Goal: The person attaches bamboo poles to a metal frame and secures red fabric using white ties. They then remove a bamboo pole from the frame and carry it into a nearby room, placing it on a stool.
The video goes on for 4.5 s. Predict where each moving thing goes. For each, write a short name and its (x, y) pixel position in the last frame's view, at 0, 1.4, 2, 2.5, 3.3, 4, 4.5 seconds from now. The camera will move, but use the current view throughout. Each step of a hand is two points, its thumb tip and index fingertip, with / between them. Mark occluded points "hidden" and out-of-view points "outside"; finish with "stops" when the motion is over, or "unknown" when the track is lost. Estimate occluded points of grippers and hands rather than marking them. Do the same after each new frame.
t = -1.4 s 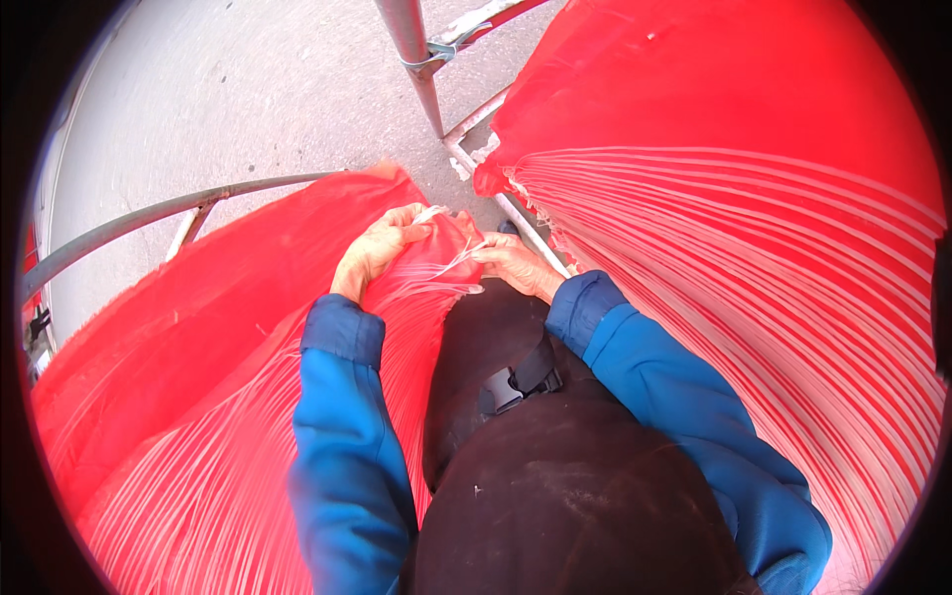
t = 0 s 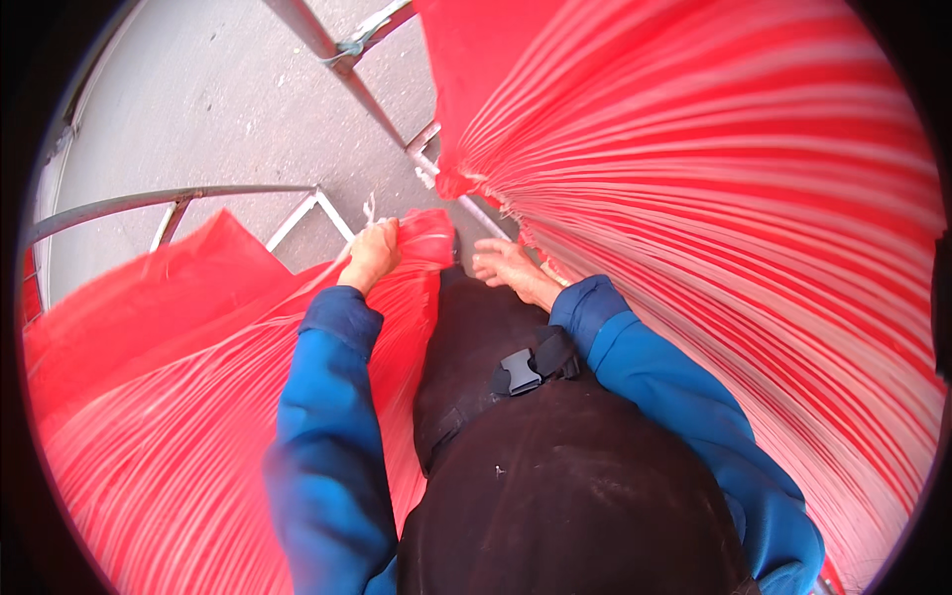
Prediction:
sheet of red fabric strands: (208, 416) (773, 551) (773, 551) (773, 551) hidden hidden hidden
left hand: (402, 248)/(401, 233) (617, 284)/(621, 277) (600, 361)/(625, 348) (641, 409)/(639, 380) (611, 377)/(599, 383) (808, 275)/(813, 258) (806, 172)/(802, 157)
right hand: (475, 257)/(475, 249) (655, 411)/(657, 403) (661, 418)/(669, 407) (645, 439)/(646, 426) (745, 412)/(743, 396) (835, 338)/(833, 333) (861, 265)/(858, 257)

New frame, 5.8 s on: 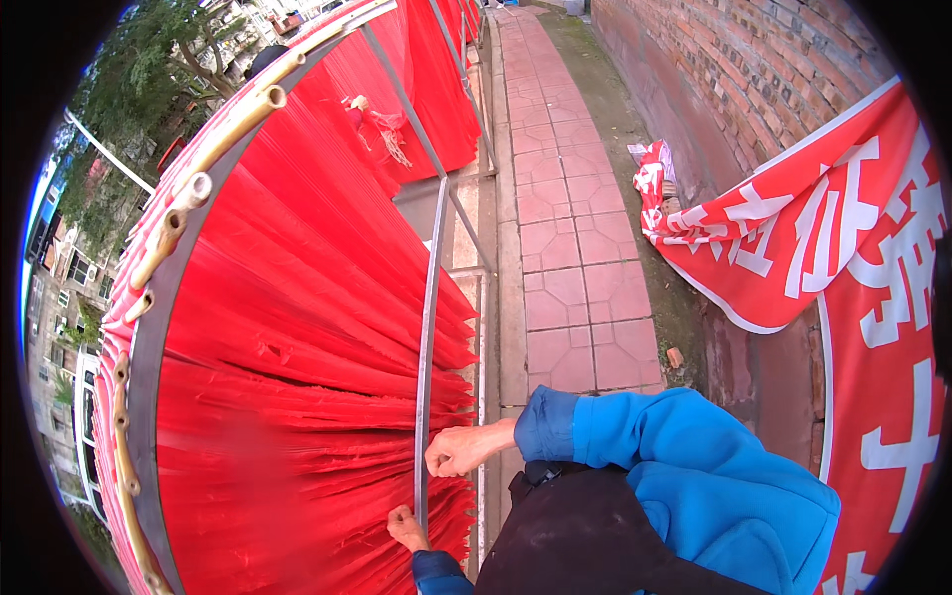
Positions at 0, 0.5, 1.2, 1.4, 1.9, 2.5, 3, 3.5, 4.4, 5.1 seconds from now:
left hand: (403, 507)/(407, 508) (503, 334)/(514, 334) (522, 146)/(526, 152) (538, 118)/(546, 124) (534, 108)/(539, 112) (509, 116)/(513, 117) (481, 48)/(481, 47) (442, 21)/(436, 19) (418, 50)/(409, 48) (420, 28)/(416, 32)
right hand: (444, 473)/(443, 474) (526, 316)/(520, 322) (592, 143)/(588, 151) (577, 113)/(573, 119) (569, 73)/(566, 78) (565, 46)/(562, 49) (536, 30)/(533, 33) (521, 17)/(520, 21) (460, 10)/(460, 12) (439, 5)/(435, 7)

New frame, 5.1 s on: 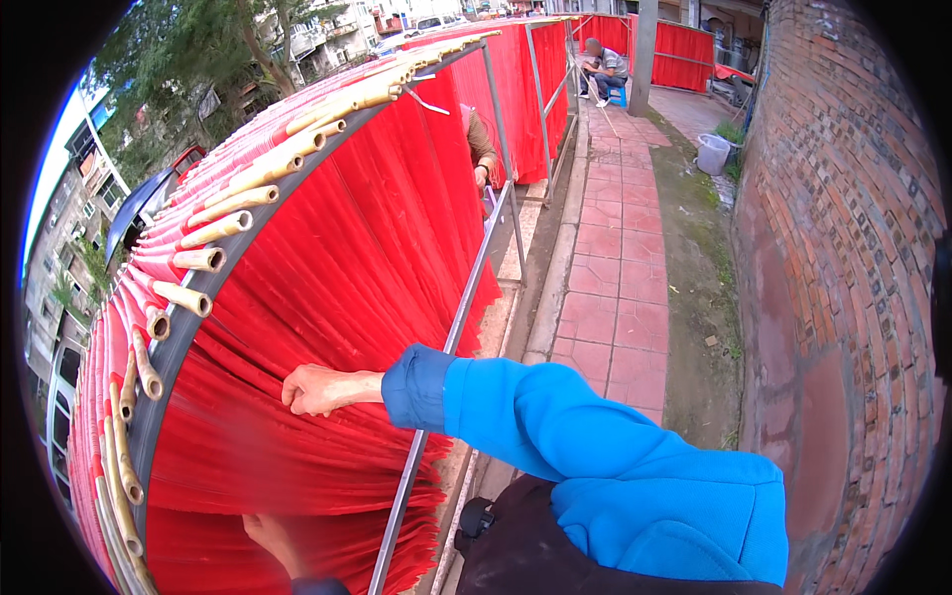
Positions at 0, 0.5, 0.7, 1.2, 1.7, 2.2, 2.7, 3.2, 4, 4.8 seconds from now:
left hand: (253, 499)/(252, 492) (294, 484)/(289, 478) (268, 479)/(255, 468) (293, 454)/(291, 459) (283, 432)/(288, 439) (299, 416)/(300, 427) (296, 385)/(288, 385) (270, 357)/(265, 366) (274, 374)/(267, 371) (281, 384)/(275, 390)
right hand: (299, 408)/(292, 403) (281, 399)/(275, 391) (280, 379)/(273, 373) (309, 357)/(297, 344) (315, 343)/(325, 346) (331, 354)/(345, 356) (304, 354)/(305, 350) (301, 374)/(289, 368) (293, 355)/(296, 340) (305, 324)/(310, 328)

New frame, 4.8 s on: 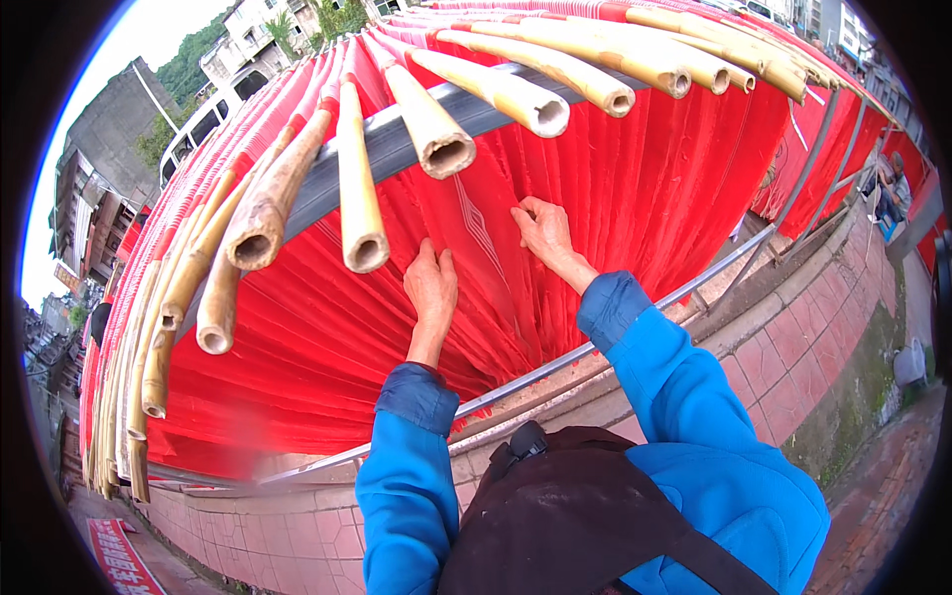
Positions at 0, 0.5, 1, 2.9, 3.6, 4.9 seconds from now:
left hand: (446, 249)/(435, 249) (441, 255)/(433, 254) (481, 245)/(460, 250) (462, 274)/(450, 277) (459, 256)/(464, 255) (453, 271)/(450, 267)
right hand: (514, 210)/(515, 217) (514, 217)/(513, 223) (491, 239)/(504, 248) (489, 269)/(491, 275) (456, 281)/(464, 259) (464, 303)/(468, 306)

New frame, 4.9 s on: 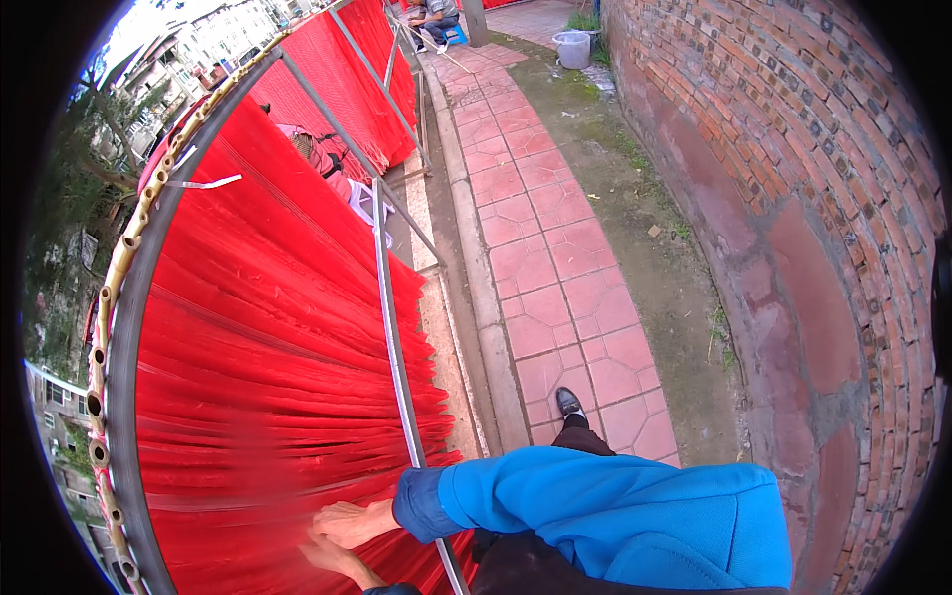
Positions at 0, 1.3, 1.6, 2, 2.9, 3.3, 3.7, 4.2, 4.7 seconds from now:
long bamboo pole: (443, 54) (443, 54) (443, 54) (443, 54) (443, 54) (443, 54) (443, 54) (443, 54) (420, 58)
left hand: (309, 531)/(307, 530) (492, 107)/(511, 104) (496, 54)/(508, 57) unknown
right hand: (331, 541)/(336, 537) (486, 126)/(488, 102) (491, 52)/(500, 49) (452, 18)/(456, 17) (396, 24)/(397, 26) (401, 12)/(401, 15) (414, 11)/(416, 11) (422, 9)/(424, 12) (426, 16)/(427, 18)

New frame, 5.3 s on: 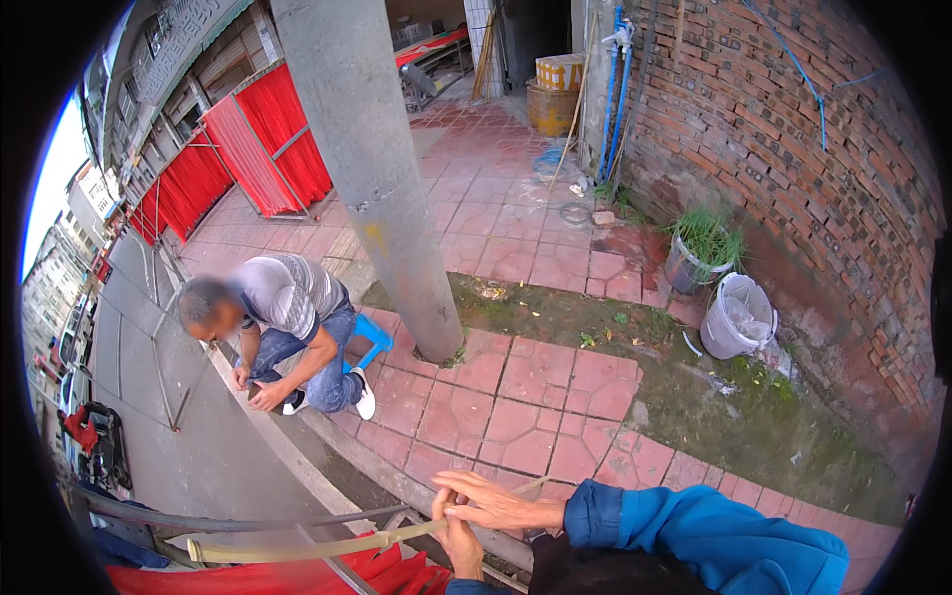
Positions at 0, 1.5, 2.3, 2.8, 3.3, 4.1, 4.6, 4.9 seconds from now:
long bamboo pole: (387, 538) (674, 156) (461, 91) (384, 100) (332, 122) (231, 178) (186, 206) (174, 212)
left hand: (448, 507)/(448, 488) (628, 156)/(615, 143) (488, 73)/(493, 76) (414, 83)/(415, 83) (354, 99)/(351, 105) (250, 157)/(248, 164) (202, 192)/(202, 197) (187, 197)/(188, 199)
right hand: (455, 509)/(440, 479) (625, 109)/(611, 111) (490, 65)/(486, 64) (418, 71)/(413, 71) (351, 101)/(345, 98) (249, 146)/(241, 155) (201, 184)/(195, 191) (188, 190)/(185, 193)

